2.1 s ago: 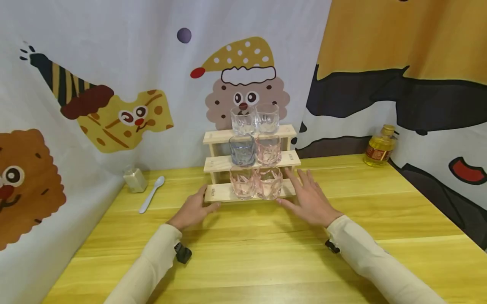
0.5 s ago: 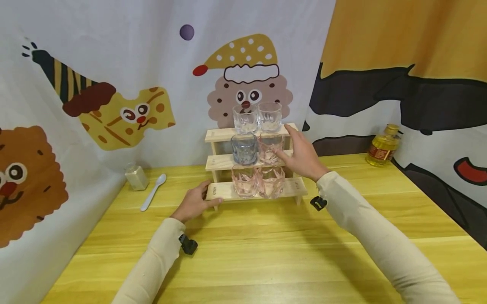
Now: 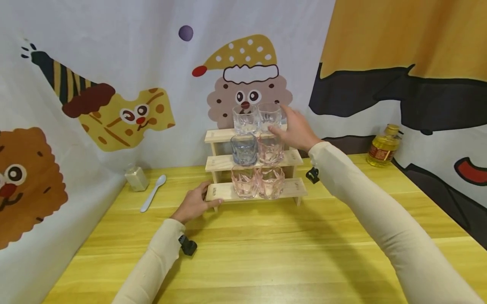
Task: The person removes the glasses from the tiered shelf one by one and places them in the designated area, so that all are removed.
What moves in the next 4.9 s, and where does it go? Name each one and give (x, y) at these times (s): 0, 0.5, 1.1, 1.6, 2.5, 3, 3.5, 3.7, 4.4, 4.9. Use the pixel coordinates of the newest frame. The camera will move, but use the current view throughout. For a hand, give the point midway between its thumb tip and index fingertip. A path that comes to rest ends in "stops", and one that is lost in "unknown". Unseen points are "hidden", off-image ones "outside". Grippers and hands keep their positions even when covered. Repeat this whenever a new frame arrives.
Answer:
clear glass tumbler: (269, 117) (268, 117) (269, 118) (281, 118) (323, 135) (321, 157) (316, 163) (315, 164) (312, 163) (311, 163)
right hand: (276, 114) (265, 107) (266, 109) (281, 107) (324, 125) (321, 150) (317, 157) (316, 158) (313, 156) (312, 152)

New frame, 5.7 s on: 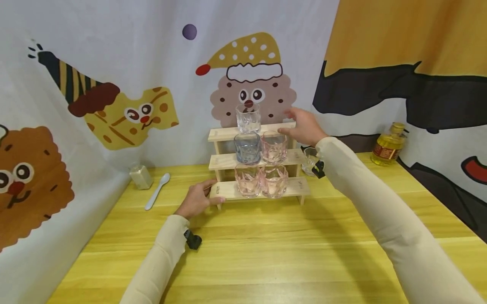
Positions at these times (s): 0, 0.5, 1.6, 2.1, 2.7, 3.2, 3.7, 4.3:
clear glass tumbler: (248, 118) (248, 118) (247, 119) (250, 116) (268, 104) (300, 114) (329, 127) (346, 147)
right hand: (283, 121) (261, 112) (249, 109) (252, 104) (268, 92) (302, 102) (330, 117) (350, 138)

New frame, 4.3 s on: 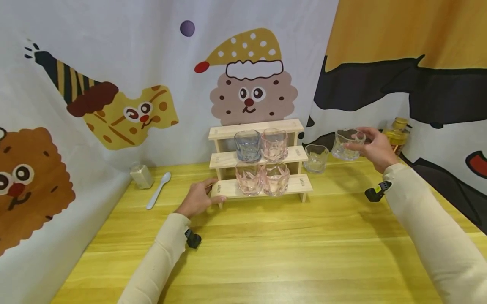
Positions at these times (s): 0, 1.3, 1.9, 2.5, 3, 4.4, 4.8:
clear glass tumbler: (348, 144) (339, 160) (336, 158) stops
pink glass tumbler: (274, 144) (274, 144) (274, 144) (274, 144) (274, 144) (280, 144) (297, 146)
right hand: (352, 134) (344, 154) (341, 152) (338, 131) (295, 135) (280, 137) (296, 138)

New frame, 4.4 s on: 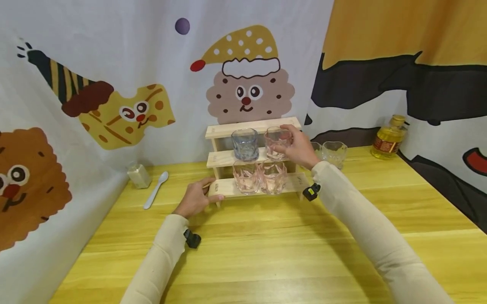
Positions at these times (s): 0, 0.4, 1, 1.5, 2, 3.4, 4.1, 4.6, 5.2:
pink glass tumbler: (278, 143) (295, 144) (335, 149) (360, 159) (366, 163) (358, 157) stops
right hand: (277, 136) (293, 136) (336, 138) (363, 149) (371, 153) (364, 151) (364, 148) (347, 131) (301, 134)

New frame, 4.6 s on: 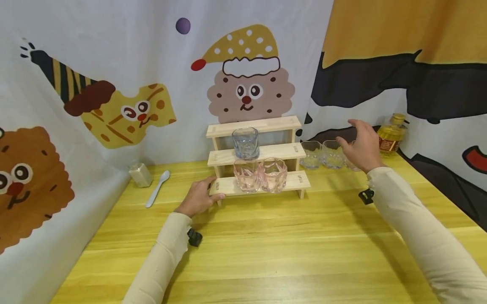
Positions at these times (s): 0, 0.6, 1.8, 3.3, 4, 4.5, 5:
blue-gray glass tumbler: (245, 144) (245, 144) (246, 144) (294, 138) (328, 155) (327, 167) (323, 174)
right hand: (347, 130) (301, 133) (245, 136) (293, 128) (329, 145) (327, 161) (323, 168)

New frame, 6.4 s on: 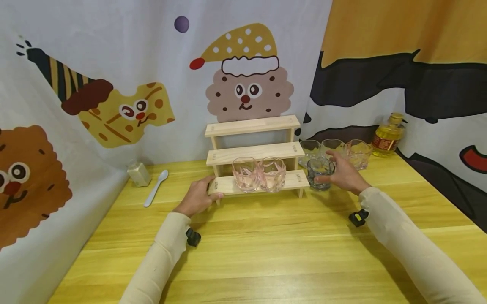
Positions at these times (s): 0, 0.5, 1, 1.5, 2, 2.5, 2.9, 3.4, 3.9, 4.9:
pink glass tumbler: (272, 174) (272, 174) (272, 174) (272, 174) (272, 174) (276, 173) (285, 171) (308, 163) (338, 155) (360, 162)
right hand: (321, 164) (312, 159) (284, 168) (272, 168) (271, 168) (273, 168) (283, 165) (306, 155) (339, 146) (361, 156)

